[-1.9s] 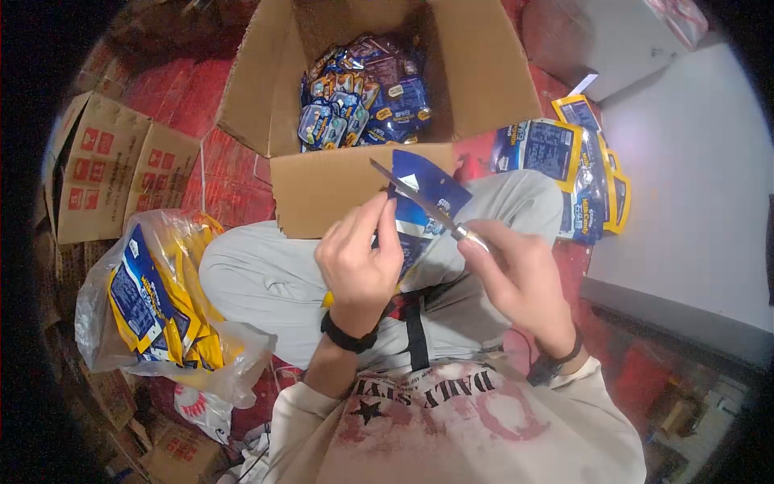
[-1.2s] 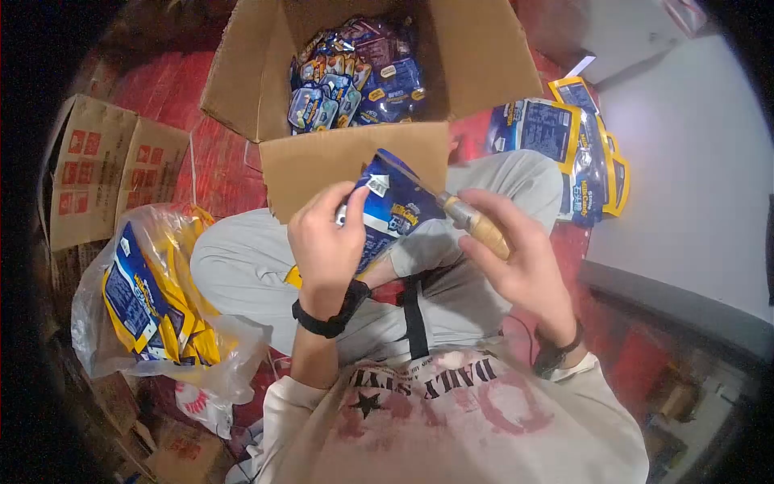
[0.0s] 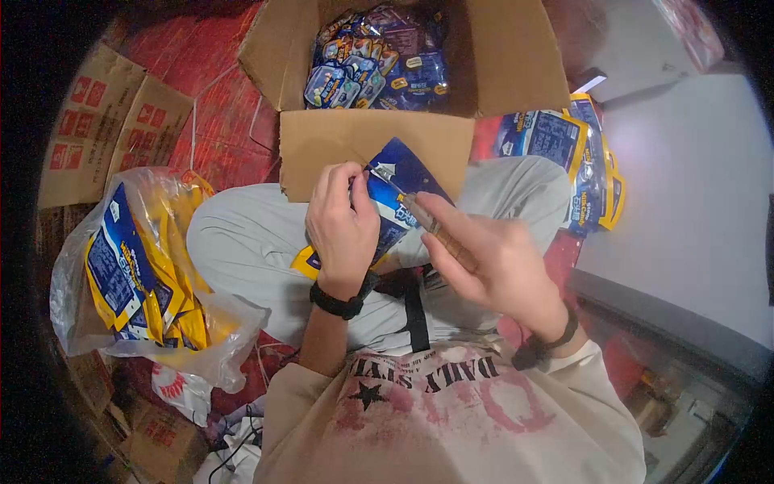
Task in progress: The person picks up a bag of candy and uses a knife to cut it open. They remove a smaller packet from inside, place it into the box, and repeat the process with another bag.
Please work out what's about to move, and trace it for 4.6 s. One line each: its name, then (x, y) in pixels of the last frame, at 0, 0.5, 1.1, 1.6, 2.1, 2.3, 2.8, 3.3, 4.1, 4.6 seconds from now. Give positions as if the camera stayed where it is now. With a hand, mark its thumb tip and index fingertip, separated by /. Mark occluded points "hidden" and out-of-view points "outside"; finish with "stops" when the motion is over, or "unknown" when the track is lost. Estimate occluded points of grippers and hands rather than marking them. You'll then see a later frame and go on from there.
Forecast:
knife with wooden handle: (414, 206) (416, 209) (426, 212) (432, 239) (447, 255) (475, 239) (502, 235) (356, 199) (556, 52) (689, 101)
blue and yellow milk candy bag: (387, 212) (389, 209) (384, 213) (357, 223) (361, 222) (316, 219) (196, 201) (237, 194) (464, 42) outside
left hand: (357, 176)/(356, 170) (368, 183)/(369, 178) (391, 185)/(385, 178) (398, 197)/(378, 193) (407, 237)/(389, 247) (368, 241)/(351, 259) (134, 300)/(118, 257) (149, 346)/(136, 291) (328, 29)/(339, 47) (310, 85)/(320, 72)
right hand: (433, 246)/(429, 196) (437, 253)/(434, 204) (452, 266)/(443, 215) (449, 281)/(454, 249) (459, 278)/(471, 273) (487, 265)/(496, 261) (481, 240)/(498, 244) (363, 225)/(334, 239) (543, 64)/(576, 90) (597, 54)/(595, 42)

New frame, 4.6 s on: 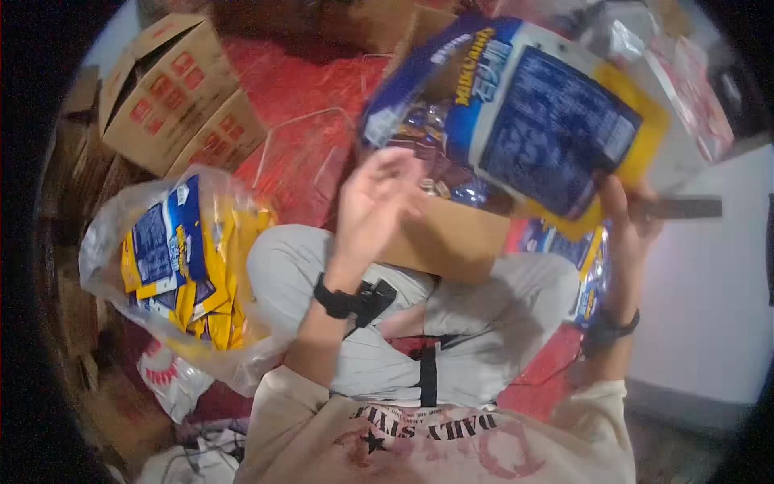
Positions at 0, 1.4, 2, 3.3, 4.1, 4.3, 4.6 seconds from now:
knife with wooden handle: (671, 208) (601, 289) (600, 274) (508, 353) (507, 277) (515, 285) (518, 281)
blue and yellow milk candy bag: (532, 115) (172, 246) stops
blue and yellow milk candy bag: (559, 242) (559, 242) (566, 236) (507, 299) (461, 279) (472, 276) (463, 272)
left hand: (407, 170)/(412, 160) (243, 354)/(251, 308) (460, 365)/(475, 349) (496, 277)/(501, 272) (457, 276)/(455, 267) (486, 271)/(485, 260) (479, 257)/(472, 249)
right hand: (608, 179)/(609, 168) (593, 296)/(599, 289) (585, 269)/(579, 279) (469, 359)/(460, 383) (508, 311)/(510, 282) (515, 312)/(520, 286) (519, 320)/(539, 285)

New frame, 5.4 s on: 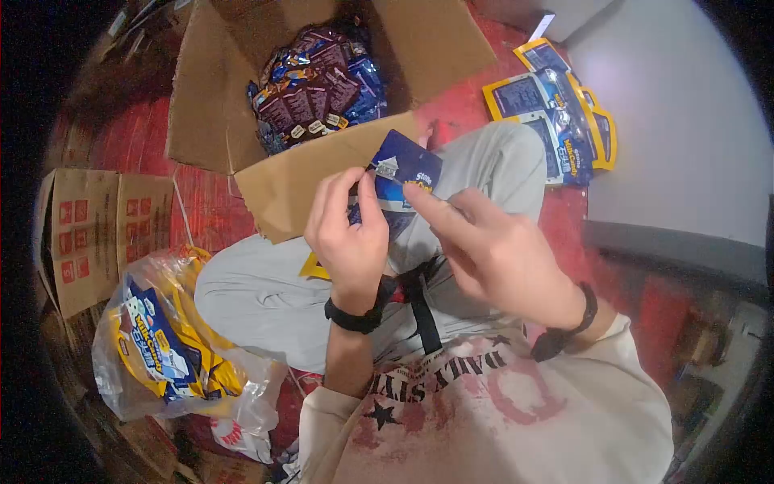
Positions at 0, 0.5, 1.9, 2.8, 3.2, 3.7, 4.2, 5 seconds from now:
knife with wooden handle: (403, 184) (405, 177) hidden hidden hidden (446, 194) (455, 190) (470, 194)
blue and yellow milk candy bag: (387, 200) (394, 193) (399, 198) (348, 260) (344, 257) (343, 261) (345, 257) (340, 265)
left hand: (365, 177)/(361, 170) (371, 168)/(369, 162) (371, 181)/(365, 181) (393, 187)/(383, 177) (397, 164)/(385, 164) (415, 172)/(403, 177) (419, 178)/(408, 177) (408, 180)/(393, 179)
right hand: (453, 250)/(417, 189) (462, 248)/(420, 182) (427, 240)/(393, 166) (449, 208)/(405, 173) (449, 214)/(416, 176) (444, 212)/(436, 171) (451, 203)/(456, 206) (464, 209)/(467, 199)

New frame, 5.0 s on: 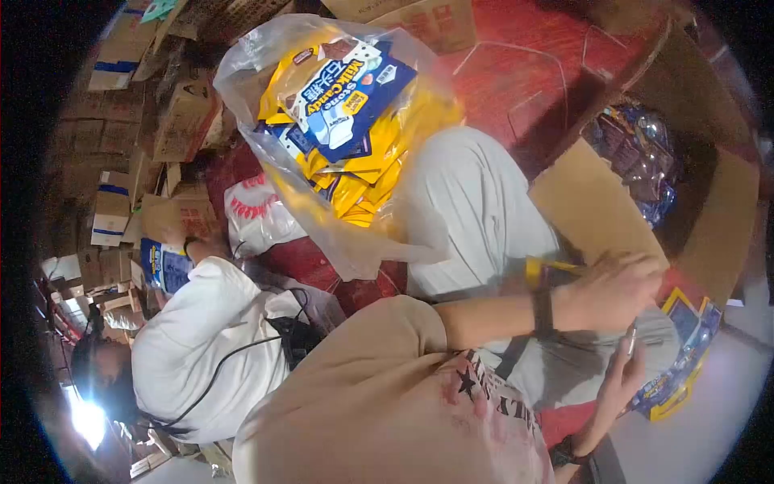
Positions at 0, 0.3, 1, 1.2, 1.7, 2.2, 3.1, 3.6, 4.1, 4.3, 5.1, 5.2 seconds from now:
knife with wooden handle: (631, 339) (626, 335) (610, 326) (610, 323) (614, 300) (608, 303) (621, 317) (604, 301) (612, 304) (589, 289) (601, 291) (614, 296)
blue and yellow milk candy bag: (556, 275) (579, 287) (633, 318) (637, 315) (636, 324) (636, 314) (611, 281) (607, 276) (603, 282) (603, 283) (604, 297) (600, 291)
left hand: (649, 303)/(645, 291) (636, 313)/(637, 303) (638, 303)/(634, 297) (639, 301)/(633, 294) (633, 311)/(627, 307) (624, 302)/(625, 299) (592, 263)/(580, 261) (595, 255)/(599, 250) (593, 266)/(596, 263) (587, 270)/(586, 266) (588, 304)/(579, 300) (586, 293)/(579, 289)
right hand: (622, 342)/(624, 337) (597, 339)/(589, 347) (609, 336)/(597, 336) (604, 340)/(596, 342) (614, 321)/(592, 321) (607, 324)/(586, 331) (619, 334)/(612, 350) (599, 319)/(596, 328) (606, 324)/(598, 339) (585, 320)/(578, 334) (599, 320)/(603, 325) (610, 321)/(614, 326)

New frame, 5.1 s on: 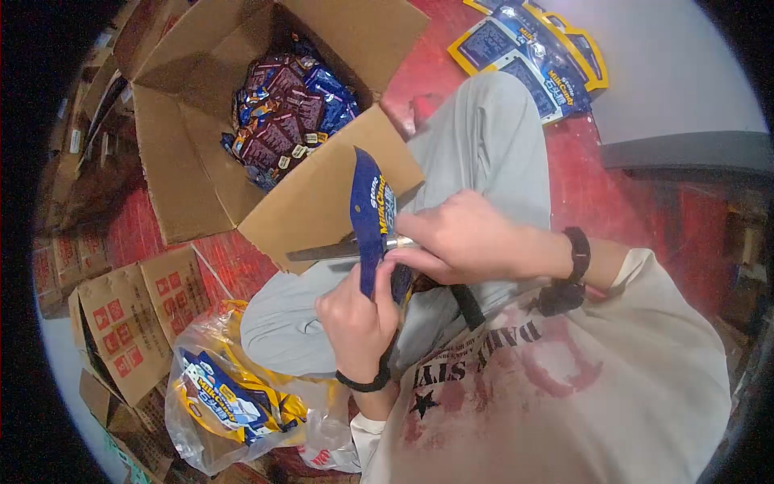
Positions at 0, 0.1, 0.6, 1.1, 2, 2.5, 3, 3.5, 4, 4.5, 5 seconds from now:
knife with wooden handle: (369, 246) (388, 212) (383, 234) (382, 231) (375, 240) (394, 163) (408, 166) (405, 202) (377, 262) (386, 176) (397, 164)
blue and yellow milk candy bag: (381, 236) (373, 240) (377, 239) (374, 241) (372, 237) (371, 236) (366, 239) (368, 244) (368, 239) (373, 249) (368, 252)
blue top strip of candy bag: hidden hidden hidden hidden hidden hidden hidden hidden hidden (326, 232) (298, 244)
left hand: (380, 265)/(376, 273) (367, 266)/(365, 270) (361, 268)/(362, 274) (358, 271)/(361, 272) (350, 268)/(353, 270) (349, 270)/(352, 273) (341, 274)/(351, 275) (344, 276)/(352, 269) (348, 278)/(355, 273) (341, 279)/(356, 289) (316, 287)/(337, 291)
right hand: (399, 255)/(420, 229) (413, 225)/(433, 202) (416, 236)/(439, 215) (412, 231)/(435, 206) (406, 236)/(430, 207) (404, 193)/(437, 170) (433, 177)/(457, 151) (442, 217)/(464, 191) (418, 259)/(442, 225) (415, 193)/(435, 167) (399, 196)/(399, 192)

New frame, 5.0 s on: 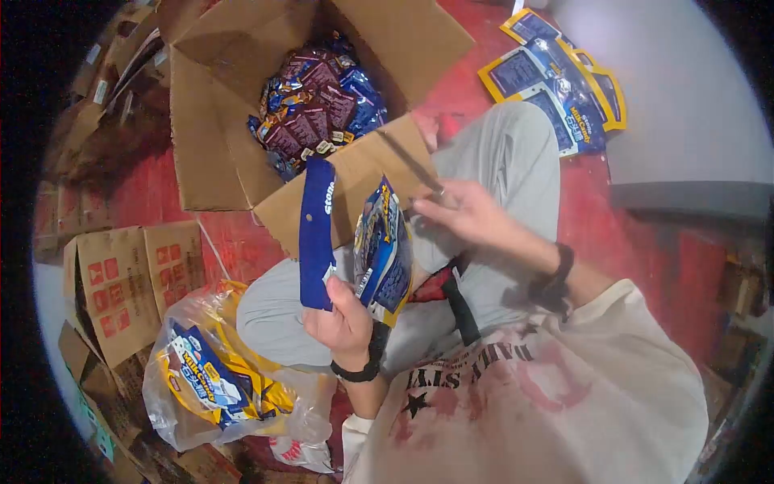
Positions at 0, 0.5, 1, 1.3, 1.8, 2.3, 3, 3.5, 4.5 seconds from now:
knife with wooden handle: (421, 174) (395, 216) (413, 216) (447, 166) outside outside outside outside outside
blue and yellow milk candy bag: (383, 252) (363, 271) (363, 289) (344, 260) (255, 40) (341, 36) (228, 24) (230, 151) (281, 178)
blue top strip of candy bag: (317, 234) (270, 271) (262, 282) (282, 272) (268, 266) (281, 258) (270, 260) (265, 253) (237, 296)
left hand: (329, 277)/(346, 285) (282, 304)/(315, 310) (274, 317)/(303, 319) (290, 315)/(307, 316) (282, 310)/(306, 302) (295, 296)/(311, 293) (283, 300)/(301, 291) (286, 322)/(294, 304) (241, 379)/(283, 389)
right hand: (418, 204)/(417, 201) (391, 241)/(390, 231) (402, 255)/(406, 255) (419, 211)/(423, 213) outside outside outside (352, 15)/(334, 7) (378, 57)/(384, 48)

